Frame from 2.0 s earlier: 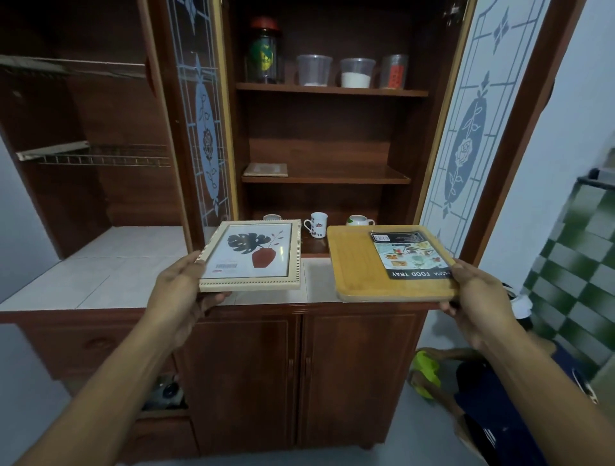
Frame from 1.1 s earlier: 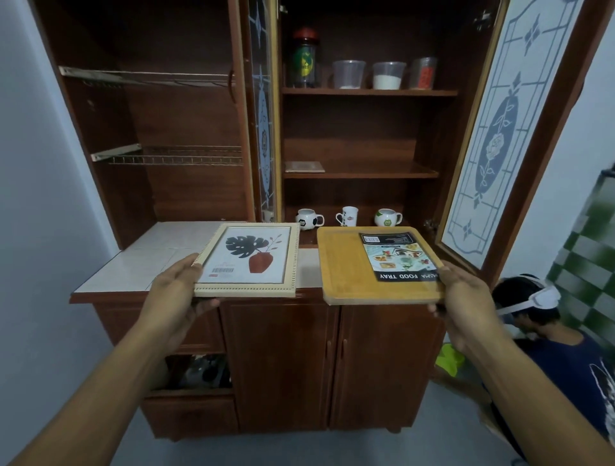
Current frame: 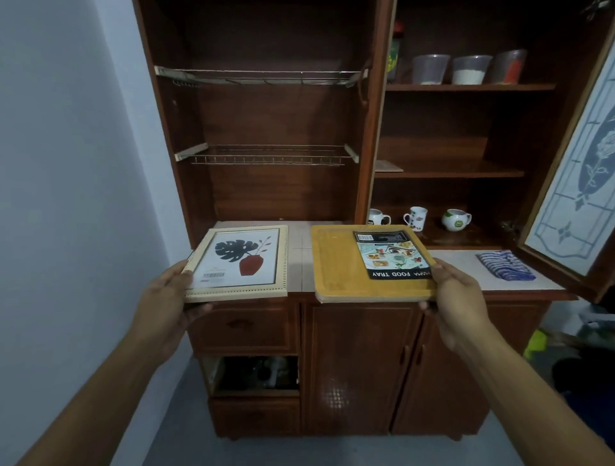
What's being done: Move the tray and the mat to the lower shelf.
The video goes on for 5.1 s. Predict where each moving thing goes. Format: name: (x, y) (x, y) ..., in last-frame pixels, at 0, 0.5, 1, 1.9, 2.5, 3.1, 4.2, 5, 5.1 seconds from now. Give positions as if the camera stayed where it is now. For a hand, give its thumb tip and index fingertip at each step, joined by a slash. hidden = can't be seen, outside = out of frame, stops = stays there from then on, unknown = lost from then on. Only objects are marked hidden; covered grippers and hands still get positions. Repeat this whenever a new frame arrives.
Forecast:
cream picture frame with leaf and vase print: (239, 258) (193, 253) (164, 238) (201, 224) (218, 217) (228, 218) (232, 226) (233, 232) (232, 231)
yellow wooden food tray: (371, 260) (316, 251) (284, 241) (280, 229) (280, 222) (281, 226) (282, 232) (284, 237) (284, 238)
left hand: (191, 272)/(201, 260) (147, 264)/(159, 257) (121, 244)/(133, 238) (173, 228)/(181, 225) (195, 219)/(201, 217) (208, 219)/(213, 216) (214, 228)/(215, 222) (213, 236)/(212, 240) (213, 235)/(212, 239)
right hand: (434, 264)/(420, 257) (369, 253)/(356, 246) (323, 245)/(317, 241) (308, 229)/(303, 227) (303, 220)/(297, 215) (302, 223)/(299, 220) (302, 226)/(299, 225) (303, 233)/(305, 236) (303, 233)/(305, 236)

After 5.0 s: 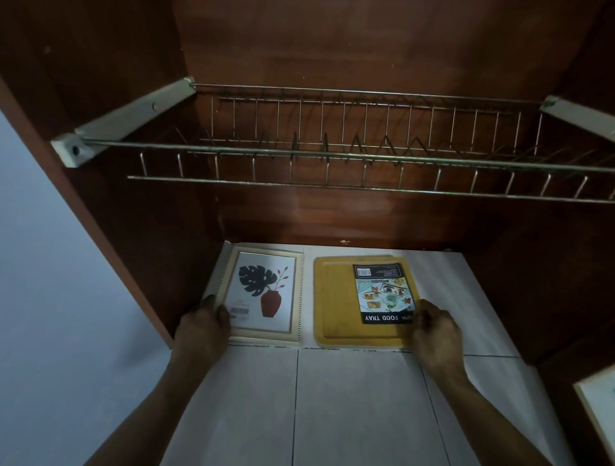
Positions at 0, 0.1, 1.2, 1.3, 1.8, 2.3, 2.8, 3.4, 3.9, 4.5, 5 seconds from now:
left hand: (221, 306)/(218, 309) (220, 304)/(217, 308) (227, 309)/(215, 304) (244, 298)/(228, 294) (326, 306)/(318, 257) (334, 335)/(329, 281) (345, 393)/(344, 321) outside/(364, 413) outside unknown
right hand: (418, 309)/(414, 307) (417, 308)/(413, 308) (408, 309)/(412, 308) (407, 309)/(416, 296) (359, 310)/(384, 265) (368, 345)/(392, 289) (378, 414)/(396, 335) outside/(442, 436) outside unknown

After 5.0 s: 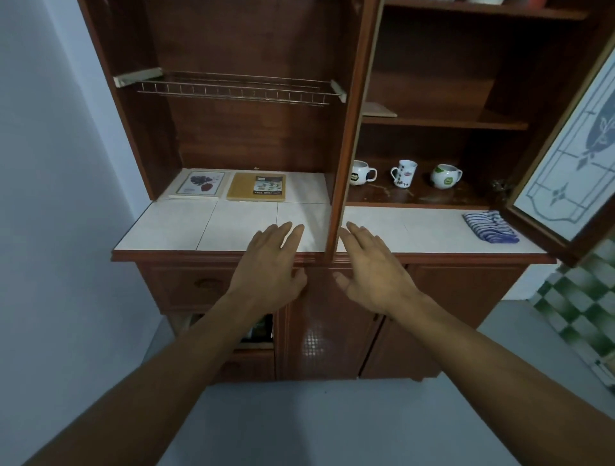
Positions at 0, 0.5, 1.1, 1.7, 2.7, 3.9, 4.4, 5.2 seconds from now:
left hand: (302, 268)/(297, 223) (352, 278)/(352, 232) (467, 274)/(462, 228) (467, 238)/(463, 201) (420, 176)/(413, 151) (378, 106)/(370, 91) (372, 106)/(363, 109) (384, 109)/(373, 112)
right hand: (333, 272)/(340, 223) (389, 282)/(397, 232) (496, 280)/(495, 234) (502, 242)/(507, 204) (446, 176)/(444, 151) (392, 110)/(390, 94) (388, 105)/(395, 118) (397, 110)/(399, 122)

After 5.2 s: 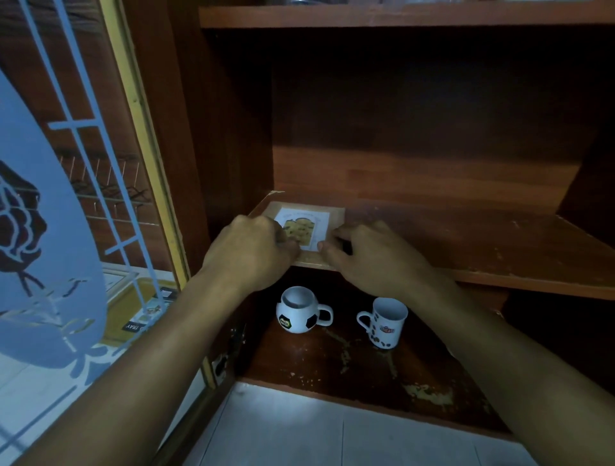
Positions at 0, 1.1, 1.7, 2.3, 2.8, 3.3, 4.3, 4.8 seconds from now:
brown picture frame with yellow fruit print: (301, 230) (302, 233) (309, 217) (331, 210) (341, 227) (331, 296) outside outside
left hand: (295, 235)/(283, 232) (268, 228)/(266, 213) (270, 210)/(275, 196) (289, 203)/(278, 187) (297, 227)/(306, 224) (238, 301)/(259, 269) outside outside
right hand: (318, 240)/(331, 259) (327, 233)/(339, 257) (334, 219)/(330, 224) (379, 213)/(367, 209) (399, 235)/(385, 224) (405, 347)/(388, 318) outside unknown

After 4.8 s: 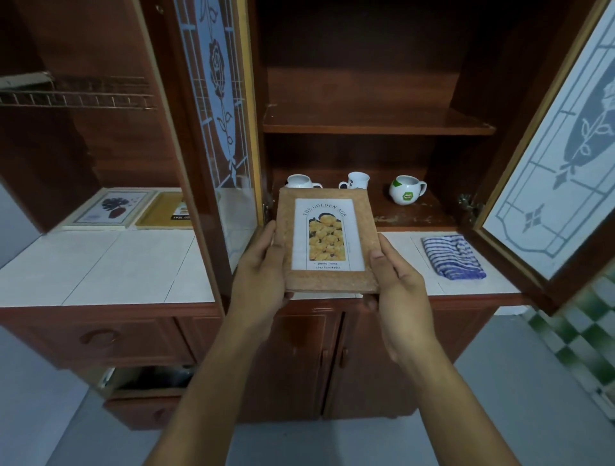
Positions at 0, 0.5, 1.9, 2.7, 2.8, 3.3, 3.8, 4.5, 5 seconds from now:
brown picture frame with yellow fruit print: (328, 237) (302, 344) outside outside outside outside outside (37, 233) (49, 234)
left hand: (279, 232)/(288, 212) (257, 287)/(262, 262) outside outside outside outside outside/(10, 233) (55, 246)/(72, 246) (63, 243)/(77, 243)
right hand: (371, 249)/(365, 226) (376, 312)/(373, 277) (78, 383)/(91, 338) outside outside/(6, 274) (11, 264)/(25, 242) (62, 248)/(43, 237) (99, 246)/(91, 243) (107, 249)/(102, 243)

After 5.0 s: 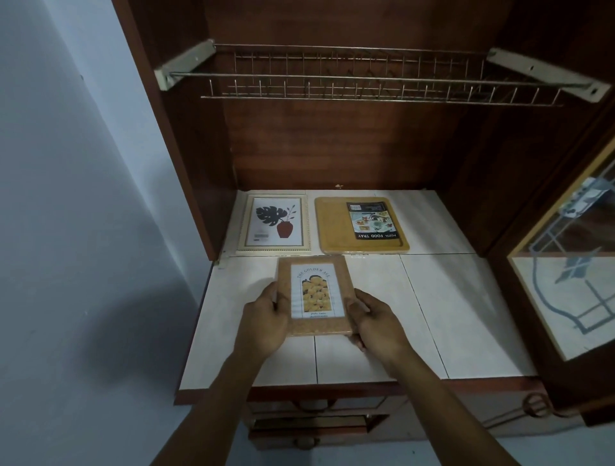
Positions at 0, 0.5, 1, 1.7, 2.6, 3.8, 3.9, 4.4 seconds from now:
brown picture frame with yellow fruit print: (316, 293) (313, 297) (313, 299) (314, 303) (328, 349) stops
left hand: (285, 288)/(290, 283) (285, 293)/(280, 283) (286, 296)/(282, 289) (285, 296)/(279, 296) (340, 296)/(324, 237) (449, 442)/(415, 340) (468, 465)/(431, 353) outside
right hand: (351, 299)/(338, 289) (343, 300)/(338, 299) (340, 299)/(344, 308) (341, 304)/(348, 309) (365, 303)/(386, 242) (506, 447)/(534, 337) outside/(567, 355) outside

